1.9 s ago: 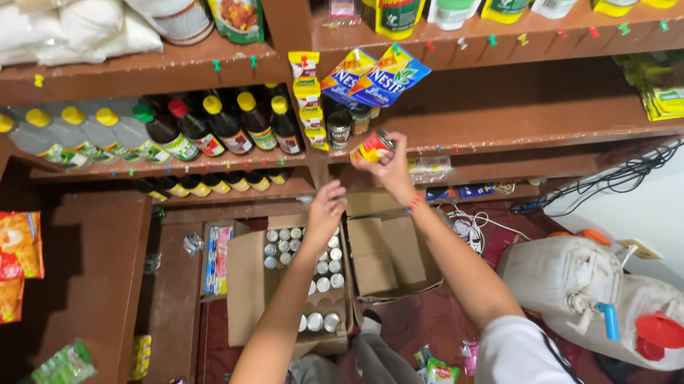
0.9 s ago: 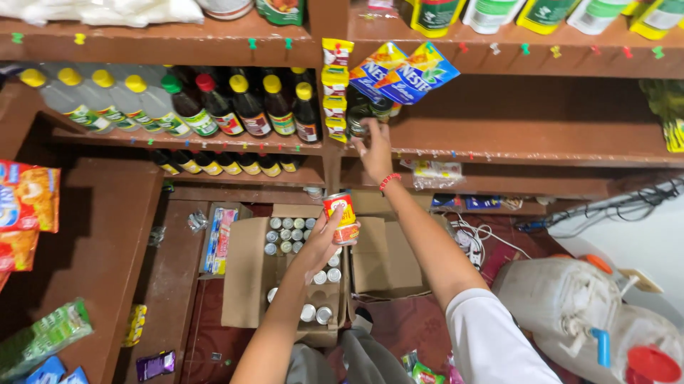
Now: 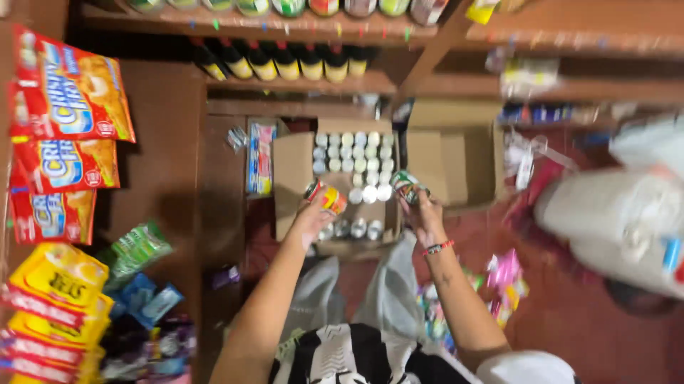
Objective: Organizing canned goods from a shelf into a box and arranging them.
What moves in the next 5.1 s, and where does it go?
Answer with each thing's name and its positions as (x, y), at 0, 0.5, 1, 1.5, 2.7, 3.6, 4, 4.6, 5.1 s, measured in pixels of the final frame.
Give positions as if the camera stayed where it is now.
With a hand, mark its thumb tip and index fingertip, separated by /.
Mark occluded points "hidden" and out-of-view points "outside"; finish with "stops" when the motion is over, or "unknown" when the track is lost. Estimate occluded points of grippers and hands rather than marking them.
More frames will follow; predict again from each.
red and yellow can: (326, 197) (316, 212) (339, 180) (348, 175) (347, 179) hidden hidden hidden hidden
dark green can: (408, 187) (366, 213) (359, 169) (359, 171) (359, 168) hidden hidden hidden hidden
green Fresca tuna can: (480, 6) (480, 6) (480, 6) (480, 6) (480, 6) (480, 6) (480, 6) (465, 15) (451, 58)
left hand: (325, 185)/(328, 185) (320, 214)/(309, 212) (346, 183)/(337, 176) (353, 181)/(343, 167) (349, 183)/(344, 177) (338, 170)/(344, 165) (412, 115)/(416, 107) (440, 91)/(445, 74) (455, 83)/(441, 44)
right hand: (417, 185)/(416, 182) (369, 218)/(369, 218) (356, 179)/(362, 166) (362, 180)/(363, 170) (365, 183)/(362, 168) (362, 192)/(361, 184) (464, 102)/(469, 91) (477, 10)/outside (471, 50)/(492, 35)

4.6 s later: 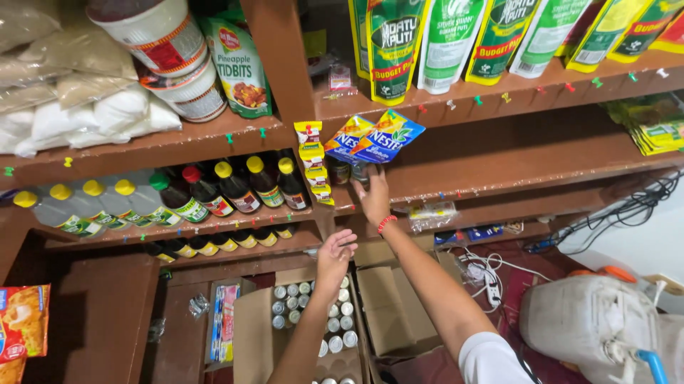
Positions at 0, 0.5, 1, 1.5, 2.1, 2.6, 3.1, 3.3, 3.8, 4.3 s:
green Fresca tuna can: (360, 173) (354, 212) (338, 282) (389, 265) (396, 249) (432, 256) (436, 257) (436, 257) stops
yellow Argentina can: hidden (334, 164) (334, 164) (334, 164) (352, 176) (403, 220) (406, 237) (407, 239) (410, 242) (411, 243)
red and yellow can: hidden (367, 155) (367, 155) (367, 155) (367, 155) (367, 155) (374, 158) (377, 159) (375, 165) (400, 179)
yellow can with blue logo: hidden hidden hidden (348, 155) (348, 155) (348, 155) hidden hidden hidden (377, 168)
left hand: (350, 248)/(350, 231) (359, 240)/(334, 210) (347, 292)/(339, 265) (355, 207)/(345, 187) (360, 187)/(349, 171) (411, 210)/(395, 202) (385, 158)/(378, 142) (387, 161)/(377, 135) (385, 169)/(366, 144) (384, 190)/(395, 165)
right hand: (353, 179)/(364, 166) (353, 216)/(368, 199) (342, 290)/(350, 263) (378, 274)/(390, 251) (386, 258)/(392, 236) (447, 252)/(418, 237) (453, 257)/(421, 247) (453, 257)/(422, 245) (458, 261)/(425, 250) (461, 261)/(428, 249)

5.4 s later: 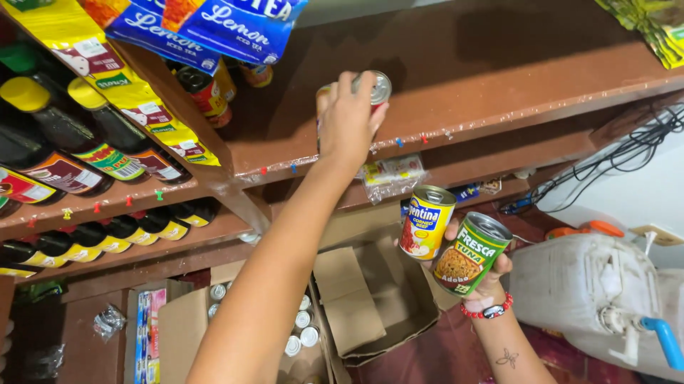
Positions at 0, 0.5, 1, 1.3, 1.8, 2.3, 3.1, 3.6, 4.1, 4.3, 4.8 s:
green Fresca tuna can: (471, 254) (435, 256) (313, 340) (291, 350) (288, 295) (291, 282) (279, 285) stops
yellow Argentina can: (425, 222) (385, 230) (246, 364) outside (238, 324) (270, 284) stops
left hand: (381, 112)/(374, 76) (374, 228)/(365, 194) (257, 362)/(245, 349) outside (250, 331)/(236, 320) (282, 291)/(271, 279) (268, 317)/(255, 302) (238, 363)/(239, 346) (282, 280)/(289, 268) (292, 222)/(296, 215) (296, 100)/(277, 61)
right hand: (506, 258)/(451, 233) (463, 262)/(418, 241) (304, 349)/(307, 332) (284, 360)/(292, 335) (285, 306)/(287, 284) (294, 294)/(291, 271) (282, 294)/(285, 276) (276, 351)/(279, 333) (316, 269)/(320, 258) (328, 216)/(328, 203) (314, 167)/(309, 146)

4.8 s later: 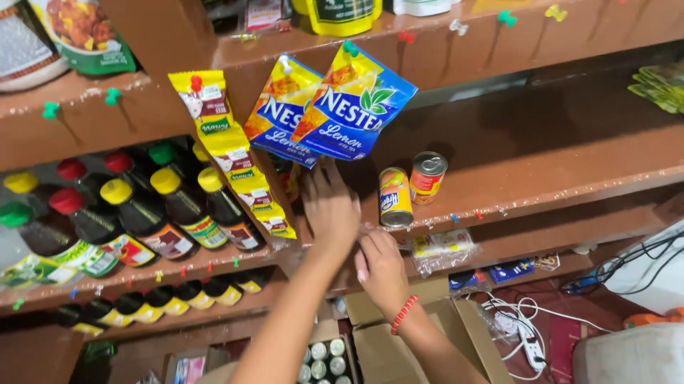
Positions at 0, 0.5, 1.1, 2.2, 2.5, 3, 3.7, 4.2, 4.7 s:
yellow can with blue logo: (394, 198) (394, 198) (394, 198) (343, 222) (377, 291) outside (304, 377) (303, 370) (302, 358)
yellow can with blue logo: hidden hidden hidden (297, 325) (328, 366) outside outside outside outside
red and orange can: hidden hidden hidden (300, 367) outside outside outside outside outside
left hand: (344, 190)/(328, 158) (321, 174)/(318, 159) (350, 213)/(347, 200) (296, 337)/(271, 341) (316, 359)/(298, 329) outside outside outside outside
right hand: (361, 254)/(357, 234) (364, 256)/(357, 235) (367, 247)/(360, 228) (345, 240)/(359, 211) (382, 294)/(401, 260) outside (317, 380)/outside (315, 361)/(313, 368) (315, 373)/(317, 374)

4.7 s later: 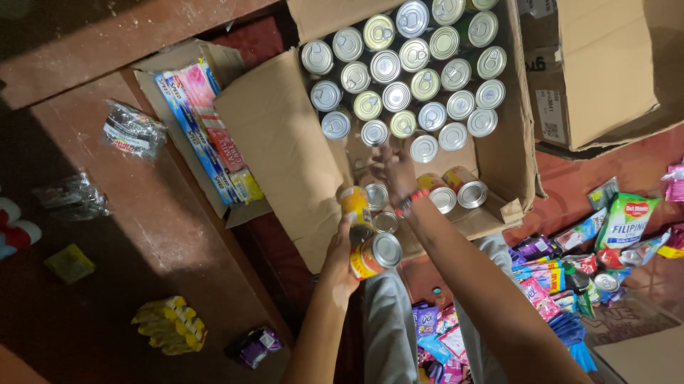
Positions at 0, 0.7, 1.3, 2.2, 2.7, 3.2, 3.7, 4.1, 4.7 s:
yellow can with blue logo: (356, 208) (354, 158) (364, 155) (358, 146) hidden hidden hidden hidden hidden
red and orange can: (374, 255) (403, 161) (428, 172) (398, 170) (356, 152) (352, 151) (349, 146) (330, 164) (330, 164)
left hand: (343, 215)/(363, 217) (358, 163)/(342, 180) (372, 149)/(350, 145) (370, 169)/(377, 174) (347, 155)/(361, 153) (342, 157)/(355, 147) (335, 153)/(351, 143) (348, 201)/(363, 192) (384, 238)/(388, 218)
right hand: (385, 148)/(384, 149) (420, 160)/(394, 158) (454, 169)/(439, 179) (395, 188)/(407, 173) (377, 161)/(372, 141) (390, 165)/(387, 158) (411, 166)/(407, 145) (415, 207)/(409, 188) (597, 217)/(568, 192)

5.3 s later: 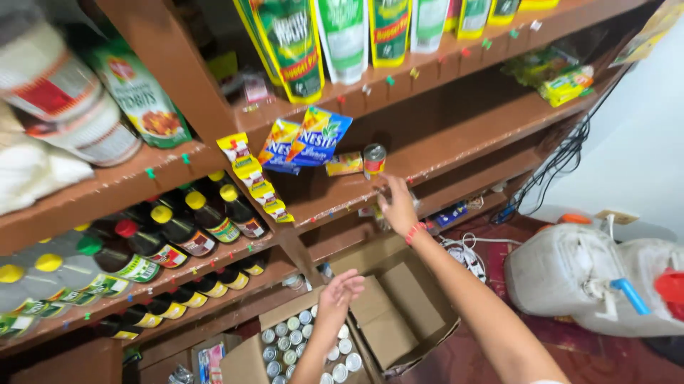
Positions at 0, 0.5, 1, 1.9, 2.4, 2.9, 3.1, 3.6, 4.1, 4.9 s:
red and yellow can: (374, 161) (374, 168) (350, 259) (316, 300) outside outside outside (307, 357) (304, 358) (298, 358)
yellow can with blue logo: (344, 164) (344, 164) (344, 164) (346, 205) (344, 365) outside outside (324, 349) (316, 345) (312, 353)
left hand: (350, 292)/(354, 272) (351, 280)/(350, 258) (362, 260)/(345, 246) (291, 296)/(316, 291) outside outside outside (313, 364)/(304, 348) (312, 356)/(310, 355) (312, 371)/(306, 363)
right hand: (381, 197)/(380, 176) (368, 177)/(382, 170) (353, 219)/(353, 210) (333, 224)/(346, 205) (332, 365)/(341, 353) outside outside/(338, 381) (328, 362)/(321, 346) (323, 353)/(317, 337) (326, 357)/(324, 350)

